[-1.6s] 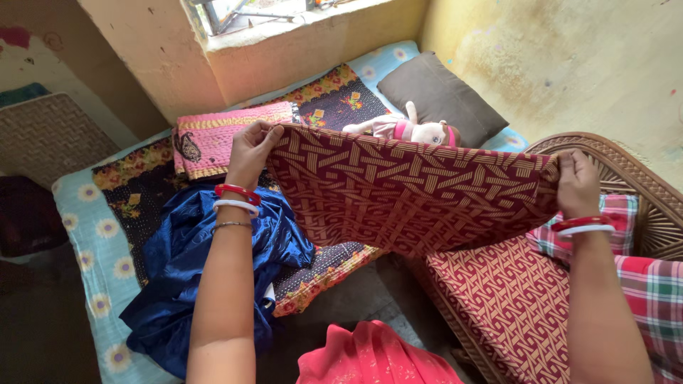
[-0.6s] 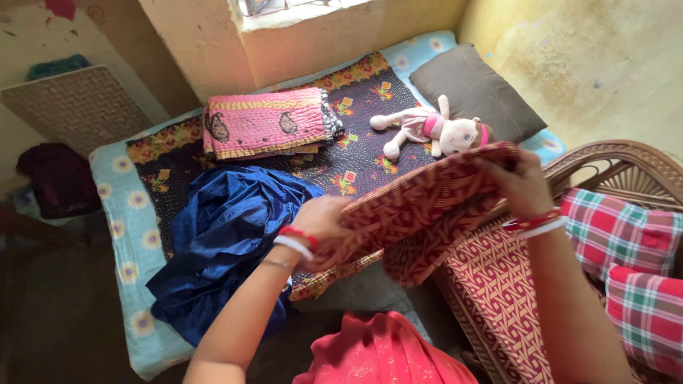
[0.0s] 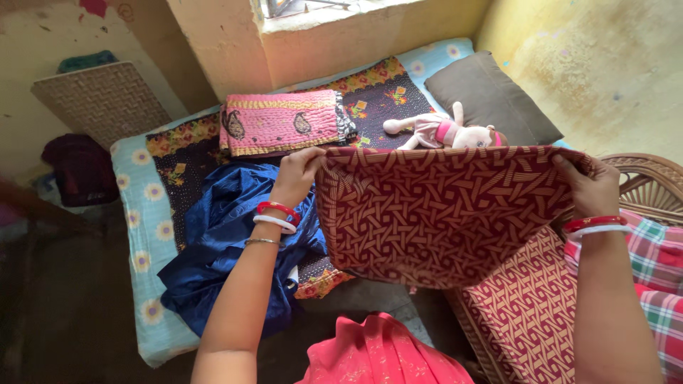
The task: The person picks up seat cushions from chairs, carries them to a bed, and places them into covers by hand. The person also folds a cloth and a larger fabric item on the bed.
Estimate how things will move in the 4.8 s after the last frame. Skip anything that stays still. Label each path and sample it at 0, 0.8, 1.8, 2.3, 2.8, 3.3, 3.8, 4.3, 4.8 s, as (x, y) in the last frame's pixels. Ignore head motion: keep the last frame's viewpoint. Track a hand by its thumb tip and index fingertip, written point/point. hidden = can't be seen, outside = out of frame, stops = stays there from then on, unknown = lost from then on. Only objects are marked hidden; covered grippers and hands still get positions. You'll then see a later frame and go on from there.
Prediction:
maroon patterned cushion cover: (438, 213) (509, 213) (465, 175) (460, 141) (445, 126) (422, 144) (425, 143) (425, 147) (418, 106)
left hand: (324, 158)/(324, 154) (386, 178)/(400, 172) (358, 72)/(356, 82) (402, 166)/(388, 163) (380, 115)/(375, 119) (372, 174)/(359, 177) (371, 180)/(373, 177) (360, 186)/(356, 184) (440, 130)/(454, 110)
right hand: (557, 160)/(557, 152) (645, 159)/(645, 153) (526, 99)/(527, 106) (489, 94)/(493, 99) (517, 76)/(521, 71) (470, 165)/(487, 164) (489, 173)/(487, 177) (490, 179)/(485, 180) (447, 143)/(448, 142)

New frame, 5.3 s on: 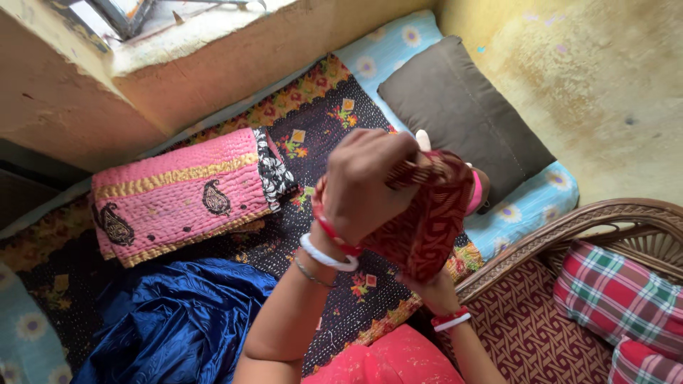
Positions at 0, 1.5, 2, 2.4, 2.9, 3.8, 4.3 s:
maroon patterned cushion cover: (427, 213) (351, 242) (345, 191) (345, 191) (345, 191) hidden hidden
left hand: (418, 170)/(406, 157) (291, 330)/(297, 320) outside outside outside unknown
right hand: (405, 276)/(420, 245) (452, 306)/(448, 290) (494, 354)/(492, 353) outside outside unknown

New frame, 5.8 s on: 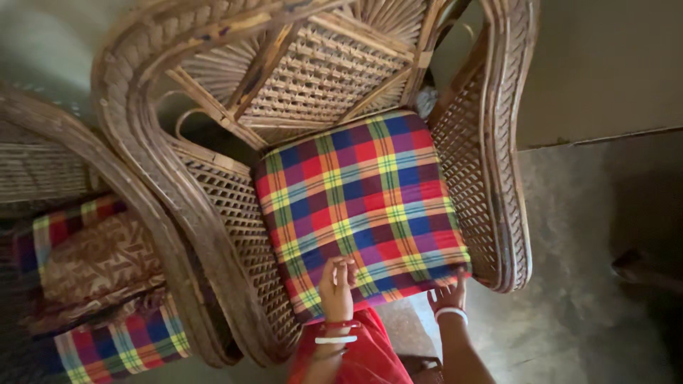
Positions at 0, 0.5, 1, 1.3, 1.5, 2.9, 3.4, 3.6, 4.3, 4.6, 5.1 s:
multicolored plaid seat cushion: (361, 211) (372, 218) (446, 237) (625, 378) outside outside outside outside outside outside outside
left hand: (343, 263)/(351, 263) (357, 265)/(366, 267) (373, 302)/(382, 305) (397, 319)/(406, 319) (496, 372)/(486, 351) outside outside outside outside outside outside
right hand: (464, 265)/(447, 274) (462, 270)/(451, 266) (505, 329)/(537, 313) outside outside outside outside outside outside outside outside

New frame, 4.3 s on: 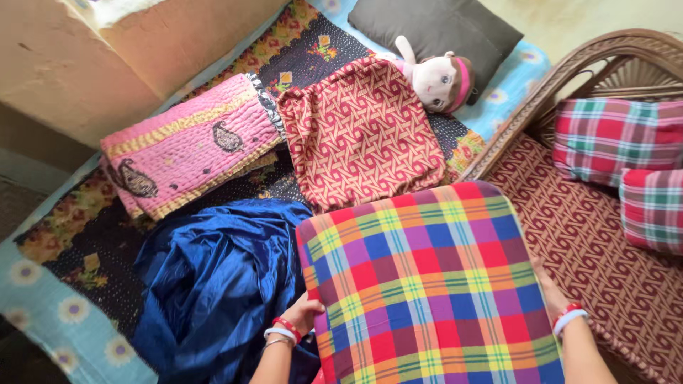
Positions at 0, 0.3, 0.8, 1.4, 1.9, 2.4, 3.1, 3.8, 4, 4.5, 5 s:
maroon patterned cushion cover: (361, 133) (361, 133) (361, 133) (361, 133) (361, 133) (361, 133) (361, 133) (361, 133) (361, 133) (349, 115) (338, 105)
multicolored plaid seat cushion: (427, 293) (412, 264) (401, 251) (364, 249) (347, 240) (338, 260) (335, 257) (353, 249) (350, 231) (347, 219) (344, 222)
left hand: (323, 305)/(330, 284) (359, 270)/(325, 233) (371, 276)/(344, 216) (371, 263)/(361, 236) (329, 210)/(322, 203) (370, 207)/(342, 173) (368, 211)/(357, 180) (349, 215)/(307, 200) stops
right hand: (529, 249)/(505, 270) (483, 241)/(483, 236) (463, 215)/(459, 201) (366, 235)/(394, 189) (331, 260)/(341, 225) (294, 299)/(297, 269) (318, 324)/(319, 293) (337, 320)/(340, 294) (402, 234)/(395, 234) (355, 162)/(354, 162) (331, 135)/(330, 138)

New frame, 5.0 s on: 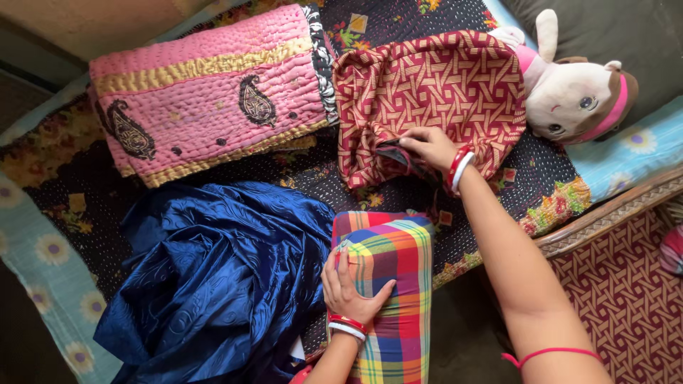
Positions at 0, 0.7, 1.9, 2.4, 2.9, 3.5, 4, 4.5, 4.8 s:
maroon patterned cushion cover: (429, 107) (407, 101) (393, 159) (402, 166) (412, 202) (467, 254) (464, 214) (454, 200) (454, 200)
multicolored plaid seat cushion: (382, 299) (382, 305) (380, 322) (387, 328) (385, 336) (438, 369) (431, 342) (437, 324) (439, 314)
left hand: (391, 279)/(342, 247) (393, 278)/(345, 248) (356, 270)/(343, 252) (358, 267)/(346, 255) (375, 265)/(359, 257) (466, 339)/(471, 332) (433, 287)/(434, 268) (343, 260)/(320, 248) (340, 254)/(336, 253)
right hand: (401, 142)/(398, 142) (421, 38)/(423, 33) (420, 225)/(411, 219) (451, 280)/(444, 253) (382, 354)/(412, 318) (537, 358)/(549, 338) (554, 303)/(555, 306) (388, 307)/(419, 278) (388, 281)/(420, 240)

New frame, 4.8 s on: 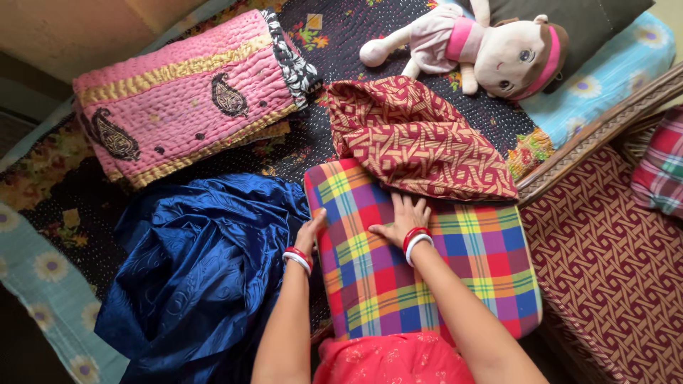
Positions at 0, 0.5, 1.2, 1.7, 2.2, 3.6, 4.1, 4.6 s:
maroon patterned cushion cover: (416, 142) (416, 142) (416, 142) (375, 68) (404, 70) (410, 91) (419, 90) (415, 88)
multicolored plaid seat cushion: (422, 254) (380, 221) (410, 165) (414, 161) (414, 187) (440, 202) (425, 206) (421, 185)
left hand: (325, 215)/(323, 218) (323, 194)/(301, 170) (414, 163)/(376, 100) (438, 176)/(430, 115) (450, 186)/(439, 136) (509, 208)/(532, 177) (489, 203)/(510, 154) (457, 174)/(446, 118)
right hand: (371, 230)/(395, 189) (371, 202)/(400, 137) (396, 152)/(389, 142) (408, 74)/(409, 69) (439, 120)/(438, 112) (447, 56)/(442, 39) (456, 112)/(462, 98) (487, 116)/(484, 109)

